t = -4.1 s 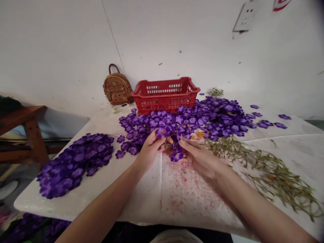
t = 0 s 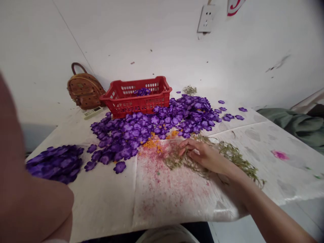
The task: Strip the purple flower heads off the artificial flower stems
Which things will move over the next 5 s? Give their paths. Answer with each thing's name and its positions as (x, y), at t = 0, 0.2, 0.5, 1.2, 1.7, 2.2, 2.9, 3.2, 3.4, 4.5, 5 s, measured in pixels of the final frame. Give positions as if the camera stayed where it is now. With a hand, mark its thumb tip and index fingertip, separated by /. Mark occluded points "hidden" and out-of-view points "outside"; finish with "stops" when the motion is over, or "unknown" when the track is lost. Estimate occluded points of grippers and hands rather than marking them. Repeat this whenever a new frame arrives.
bare green stem sprig: hidden hidden (173, 159) (162, 154) (161, 150) (161, 152) (159, 157) (158, 157) (157, 156) (149, 171) (149, 171)
tangle of green stems: (180, 159) (182, 158) (191, 155) (195, 149) (201, 145) (201, 145) (196, 147) (195, 146) (201, 146) stops
right hand: (190, 153)/(180, 152) (188, 152)/(180, 151) (188, 151)/(179, 150) (194, 147)/(188, 135) (173, 150)/(167, 150) (164, 147)/(168, 151) (182, 147)/(181, 150) (183, 151)/(179, 143) (164, 195)/(155, 171) (186, 132)/(183, 133) (156, 150)/(159, 157)

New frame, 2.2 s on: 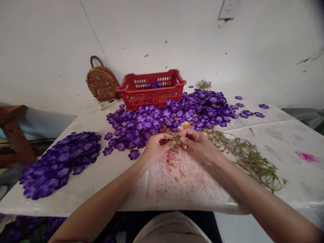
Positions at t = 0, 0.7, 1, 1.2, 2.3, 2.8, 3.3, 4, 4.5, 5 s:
bare green stem sprig: (175, 143) (171, 148) (171, 147) (170, 147) (161, 160) stops
tangle of green stems: (217, 139) (209, 141) (209, 141) (214, 141) stops
handful of purple petals: hidden hidden hidden hidden hidden hidden hidden hidden (181, 107) (125, 111)
left hand: (174, 142)/(175, 141) (168, 141)/(170, 141) (166, 140)/(168, 141) (165, 139)/(166, 140) (158, 147)/(162, 148) (166, 113)/(164, 110) (171, 103)/(173, 104) (194, 112)/(188, 97) (183, 105)/(183, 101) (130, 113)/(129, 110)
right hand: (179, 138)/(181, 142) (195, 140)/(194, 143) (197, 143)/(193, 136) (176, 183)/(168, 160) (201, 125)/(197, 126) (169, 141)/(172, 147) (173, 141)/(177, 149) stops

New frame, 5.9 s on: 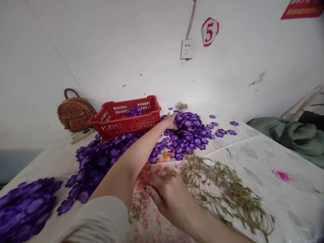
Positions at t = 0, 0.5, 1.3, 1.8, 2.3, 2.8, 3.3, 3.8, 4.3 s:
handful of purple petals: (177, 122) (173, 122) (108, 138) (82, 160) hidden hidden hidden hidden hidden
left hand: (177, 130)/(177, 113) (172, 125)/(176, 120) (111, 142)/(112, 139) (82, 171)/(83, 148) (99, 216)/(105, 199) (102, 177)/(107, 176) (73, 196)/(77, 191) (78, 183)/(84, 181) outside
right hand: (148, 187)/(151, 193) (149, 186)/(152, 191) (152, 178)/(149, 184) unknown

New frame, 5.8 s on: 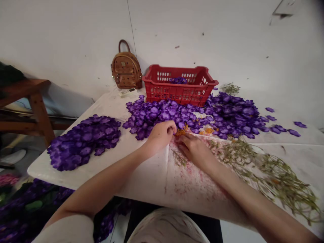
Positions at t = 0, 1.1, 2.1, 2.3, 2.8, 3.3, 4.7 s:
small yellow stamen: (176, 134) (183, 137) (186, 137) (184, 137) (191, 135) (187, 138) hidden
small purple flower head: hidden hidden hidden hidden (180, 136) (184, 138) (187, 139)
left hand: (170, 131)/(176, 133) (183, 137)/(183, 138) (185, 138)/(185, 139) (185, 137)/(185, 139) (180, 136)/(183, 133) (182, 137)/(182, 132) (186, 139)/(185, 141)
right hand: (182, 145)/(179, 146) (187, 138)/(184, 135) (187, 137)/(188, 137) (187, 140)/(185, 143) (192, 136)/(191, 142) (187, 139)/(191, 146) (189, 137)/(189, 139)

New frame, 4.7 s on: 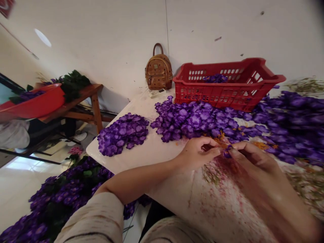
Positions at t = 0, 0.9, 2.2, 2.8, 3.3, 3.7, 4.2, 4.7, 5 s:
small purple flower head: (227, 152) (239, 145) (227, 150) (228, 150) (262, 140) (248, 145) (247, 145) (242, 142) (236, 142)
purple fabric petal: hidden hidden hidden hidden hidden hidden hidden (219, 131) (224, 140)
left hand: (225, 151)/(223, 153) (219, 171)/(218, 170) (222, 154)/(219, 161) (221, 154)/(220, 162) (212, 152)/(211, 162) (185, 141)/(185, 140) (199, 120)/(194, 117) (212, 133)/(212, 127) (222, 144)/(224, 137)
right hand: (230, 150)/(230, 152) (243, 149)/(246, 156) (230, 153)/(231, 160) (233, 152)/(235, 161) (263, 141)/(265, 152) (248, 146)/(253, 157) (247, 146)/(251, 157) (245, 145)/(245, 152) (236, 144)/(237, 152)

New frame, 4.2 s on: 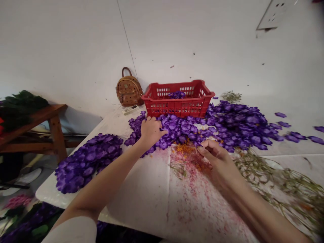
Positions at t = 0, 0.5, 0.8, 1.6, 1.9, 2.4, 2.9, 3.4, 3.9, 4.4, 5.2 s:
small purple flower head: (198, 145) (192, 144) (190, 144) (189, 148) (191, 151) hidden hidden hidden hidden hidden hidden
purple fabric petal: hidden (179, 138) (183, 145) (183, 146) (182, 150) (186, 150) (186, 149) (189, 150) (189, 151) (187, 152) hidden
left hand: (167, 130)/(162, 128) (175, 140)/(175, 135) (182, 149)/(184, 142) (181, 147)/(182, 148) (174, 148)/(183, 149) (186, 151)/(183, 153) (184, 149)/(186, 150) (187, 150)/(185, 154) (188, 151)/(184, 156) (188, 153)/(185, 157) (182, 157)/(181, 161)
right hand: (198, 146)/(202, 155) (194, 147)/(195, 152) (190, 146)/(193, 153) (191, 150)/(192, 155) (194, 148)/(199, 155) (192, 150)/(194, 155) (191, 150)/(194, 155) unknown

